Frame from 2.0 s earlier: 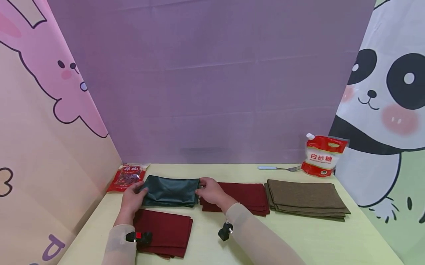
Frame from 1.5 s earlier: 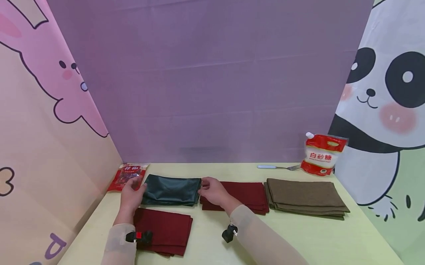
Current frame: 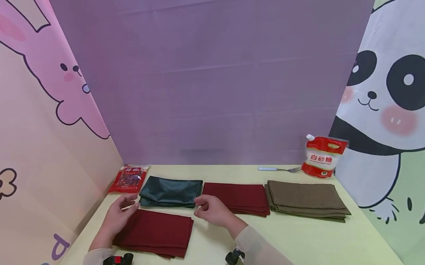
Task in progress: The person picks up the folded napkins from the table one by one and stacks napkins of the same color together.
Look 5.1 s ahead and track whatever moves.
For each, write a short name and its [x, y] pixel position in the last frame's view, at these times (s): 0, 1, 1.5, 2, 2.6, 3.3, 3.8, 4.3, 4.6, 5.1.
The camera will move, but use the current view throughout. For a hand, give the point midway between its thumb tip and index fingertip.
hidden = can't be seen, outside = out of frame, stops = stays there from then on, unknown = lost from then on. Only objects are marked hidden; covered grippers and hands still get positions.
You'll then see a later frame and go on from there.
dark red folded napkin: [156, 232] [156, 232] [157, 233] [158, 235] [161, 236] [162, 234] [166, 230] [167, 224] [168, 222] [169, 220]
left hand: [149, 196] [145, 204] [147, 208] [151, 212] [151, 208] [149, 205] [150, 203] [151, 201] stops
right hand: [203, 204] [200, 215] [200, 217] [200, 220] [200, 222] [202, 225] [205, 218] [207, 209] [206, 204] [208, 202]

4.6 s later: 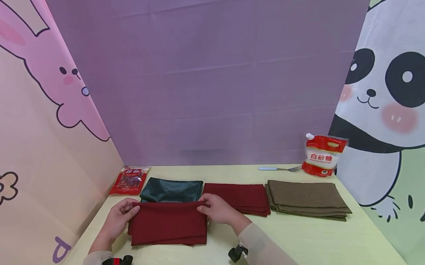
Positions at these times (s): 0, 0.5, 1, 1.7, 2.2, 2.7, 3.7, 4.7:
dark red folded napkin: [168, 223] [170, 220] [172, 216] [179, 213] [185, 212] [188, 209] [199, 200] [208, 190]
left hand: [151, 201] [151, 199] [153, 197] [160, 197] [168, 201] [167, 198] [175, 190] [184, 183]
right hand: [206, 205] [208, 202] [209, 198] [213, 190] [217, 185] [222, 181] [233, 178] [240, 172]

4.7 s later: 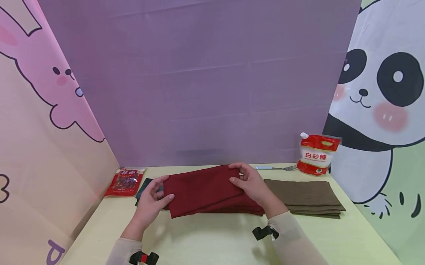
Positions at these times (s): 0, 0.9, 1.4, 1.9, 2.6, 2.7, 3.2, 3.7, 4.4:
dark red folded napkin: [204, 190] [214, 182] [220, 178] [225, 176] [228, 179] [228, 179] [230, 183] [231, 188] [231, 192]
left hand: [180, 183] [191, 174] [197, 172] [204, 171] [207, 175] [208, 175] [211, 179] [212, 182] [213, 184]
right hand: [236, 172] [246, 165] [251, 163] [255, 163] [258, 165] [258, 166] [259, 170] [258, 174] [258, 178]

